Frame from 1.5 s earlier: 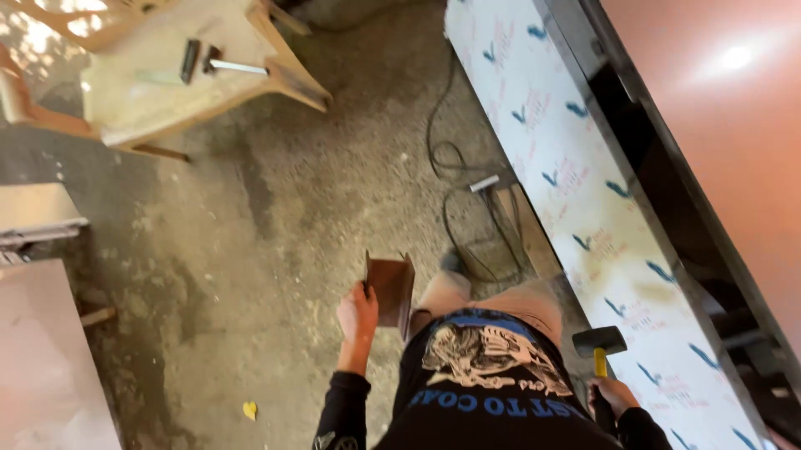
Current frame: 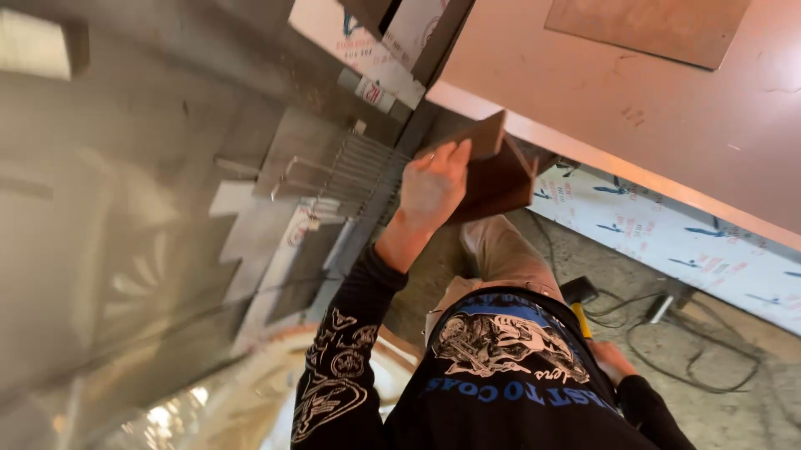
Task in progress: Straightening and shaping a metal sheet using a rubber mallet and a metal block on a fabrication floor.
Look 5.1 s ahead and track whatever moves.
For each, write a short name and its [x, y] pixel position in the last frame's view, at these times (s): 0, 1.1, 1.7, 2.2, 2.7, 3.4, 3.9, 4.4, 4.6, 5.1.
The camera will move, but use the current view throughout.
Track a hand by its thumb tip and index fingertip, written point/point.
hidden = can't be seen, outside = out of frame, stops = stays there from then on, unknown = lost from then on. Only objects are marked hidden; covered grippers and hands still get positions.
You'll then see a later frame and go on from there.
rubber mallet with yellow and black handle: [582, 321] [372, 217] [334, 154] [372, 110] [337, 211] [316, 189] [376, 148] [415, 118] [418, 111] [407, 161]
rusty steel I-beam block: [488, 172] [511, 35] [511, 52] [487, 55] [485, 58] [461, 43] [483, 45] [507, 52] [509, 47] [503, 85]
left hand: [461, 166]/[466, 145] [518, 28]/[522, 17] [516, 67]/[531, 15] [494, 67]/[490, 29] [491, 70]/[489, 32] [469, 57]/[468, 20] [487, 56]/[481, 16] [513, 55]/[509, 18] [514, 55]/[508, 12] [516, 92]/[507, 60]
right hand: [586, 345]/[589, 358] [356, 208]/[344, 209] [325, 137]/[316, 135] [359, 91]/[350, 92] [339, 177]/[332, 174] [320, 152]/[311, 151] [354, 132]/[338, 133] [390, 76]/[377, 80] [394, 82]/[382, 85] [397, 135]/[386, 133]

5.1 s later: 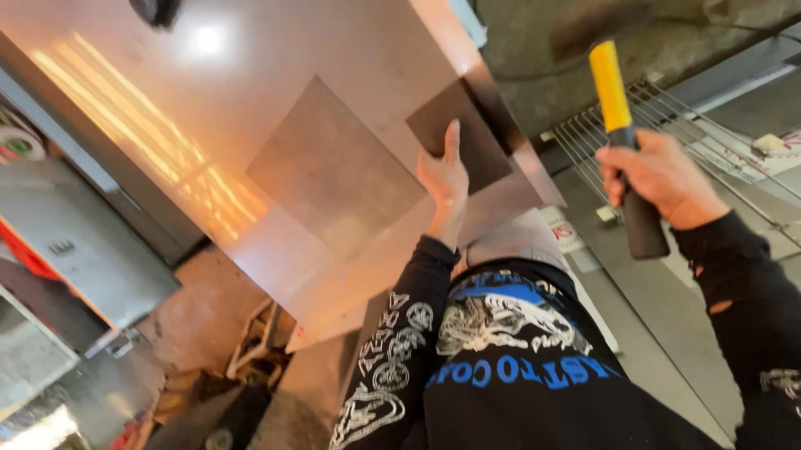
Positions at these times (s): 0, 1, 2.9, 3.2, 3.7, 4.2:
rubber mallet with yellow and black handle: [616, 115] [603, 38] hidden outside outside [709, 161]
rusty steel I-beam block: [461, 135] [436, 69] outside outside outside [221, 76]
small square grey metal plate: [334, 169] [334, 169] [334, 169] [334, 169] [334, 169] [321, 181]
left hand: [456, 121]/[444, 154] [419, 53]/[413, 78] outside/[347, 20] outside outside/[304, 40] [279, 171]/[253, 186]
right hand: [605, 149]/[612, 158] [591, 97]/[606, 102] unknown

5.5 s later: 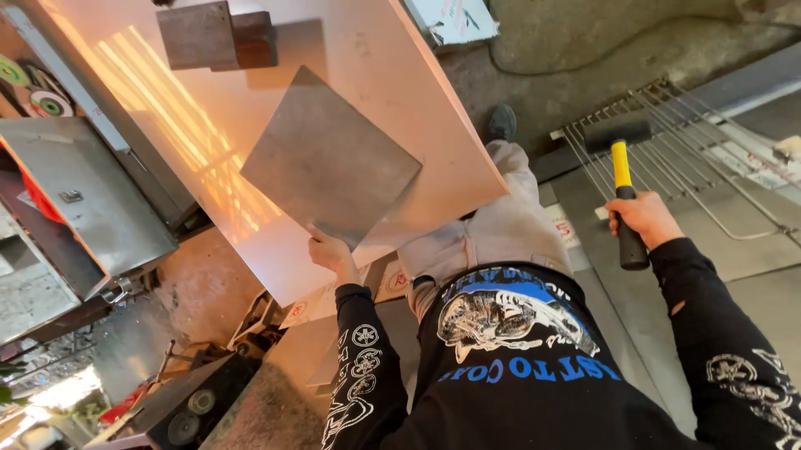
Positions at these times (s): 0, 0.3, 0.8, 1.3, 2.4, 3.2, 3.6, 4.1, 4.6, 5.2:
rubber mallet with yellow and black handle: [622, 177] [611, 183] [596, 174] [559, 208] [571, 176] [538, 204] [550, 201] [548, 215] [581, 210] [641, 145]
small square grey metal plate: [330, 160] [374, 156] [414, 147] [411, 145] [401, 146] [408, 144] [404, 138] [404, 131] [402, 124] [402, 124]
left hand: [308, 223]/[326, 235] [348, 226]/[359, 242] [385, 204]/[377, 217] [469, 207]/[460, 158] [463, 202]/[449, 152] [401, 107]/[371, 80] [366, 68]/[350, 84] [419, 133]/[390, 107] [429, 138]/[403, 113] [435, 122]/[409, 94]
right hand: [607, 202]/[611, 208] [599, 212]/[603, 218] [586, 206]/[593, 210] [563, 241]/[575, 250] [562, 218]/[572, 224] [525, 246]/[535, 256] [538, 248]/[547, 256] [543, 253]/[558, 267] [574, 253]/[584, 270] [596, 186]/[608, 198]

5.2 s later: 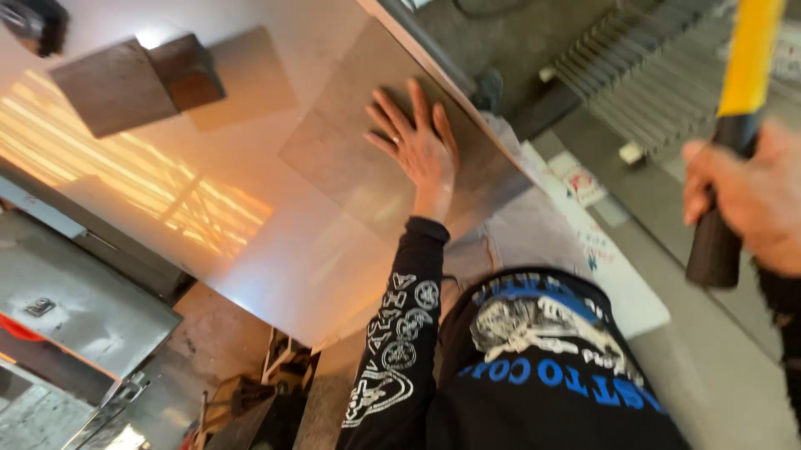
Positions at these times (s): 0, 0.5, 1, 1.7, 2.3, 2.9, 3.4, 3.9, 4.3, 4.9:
rubber mallet with yellow and black handle: [743, 87] [624, 130] [638, 77] [574, 106] outside [708, 30] [632, 121] [635, 158] [615, 183] [667, 132]
left hand: [444, 113]/[406, 88] [481, 85]/[435, 47] [427, 65]/[397, 37] [425, 65]/[395, 34] [438, 40]/[407, 10] [436, 43]/[402, 13] [431, 38]/[399, 2] [432, 33]/outside [421, 45]/outside [419, 44]/[391, 1]
right hand: [686, 151]/[702, 162] [608, 175]/[619, 184] [617, 152]/[633, 159] [619, 159]/[618, 152] outside [704, 107]/[727, 112] [674, 164]/[694, 173] [648, 206]/[667, 216] [633, 220]/[647, 227] [651, 201]/[668, 211]

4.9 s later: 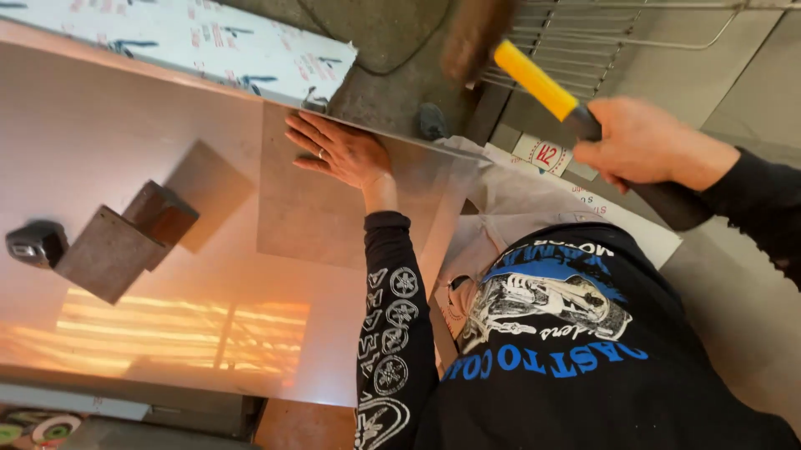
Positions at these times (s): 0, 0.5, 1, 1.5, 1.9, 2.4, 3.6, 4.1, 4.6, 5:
rubber mallet with yellow and black handle: [553, 98] [531, 116] [565, 113] [477, 133] [451, 92] [454, 79] [487, 92] [393, 92] [428, 73] [446, 59]
rusty steel I-beam block: [125, 244] [125, 244] [125, 244] [125, 244] [125, 244] [125, 244] [125, 244] [125, 244] [137, 244] [153, 309]
small square grey metal plate: [359, 190] [359, 190] [359, 190] [359, 190] [359, 190] [353, 188] [289, 175] [281, 170] [292, 179] [292, 179]
left hand: [336, 128]/[298, 111] [348, 136]/[319, 120] [355, 139]/[326, 123] [355, 144]/[325, 129] [292, 121]/[257, 109] [272, 124]/[250, 117] [282, 223]/[261, 248] [261, 213]/[250, 221] [130, 240]/[119, 274] [165, 330]/[167, 328]
right hand: [576, 155]/[594, 155] [563, 165]/[578, 156] [603, 165]/[620, 150] [524, 165]/[538, 153] [487, 145]/[502, 135] [482, 132]/[502, 125] [517, 147]/[531, 141] [435, 135]/[448, 128] [463, 123]/[477, 116] [478, 117]/[492, 111]

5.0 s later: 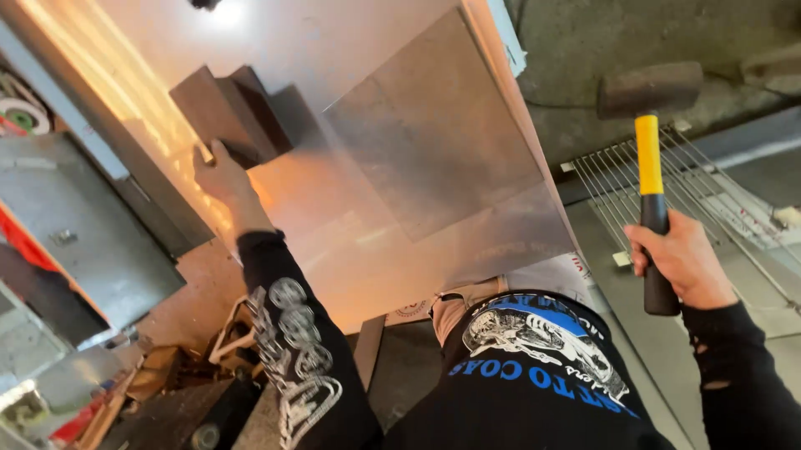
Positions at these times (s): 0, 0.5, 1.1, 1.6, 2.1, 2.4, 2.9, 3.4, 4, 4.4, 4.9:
rubber mallet with yellow and black handle: [650, 177] [619, 181] [767, 121] [655, 121] [568, 87] outside [770, 126] [650, 171] [625, 172] [774, 229] outside
left hand: [223, 142]/[220, 140] [362, 152]/[366, 175] [474, 92]/[465, 57] [472, 100]/[464, 62] [474, 92]/[465, 54] [477, 91]/[468, 51] [474, 88]/[465, 49] [465, 82]/[454, 54] [497, 104]/[490, 117] [482, 102]/[468, 71] [484, 103]/[468, 71]
right hand: [629, 232]/[640, 238] [603, 235]/[615, 240] [691, 181]/[707, 192] [641, 186]/[657, 199] [575, 149]/[590, 150] [646, 58]/[653, 72] [704, 133]/[708, 141] [624, 229]/[640, 233] [627, 229]/[639, 234] [736, 195]/[736, 215] [710, 176]/[725, 183]

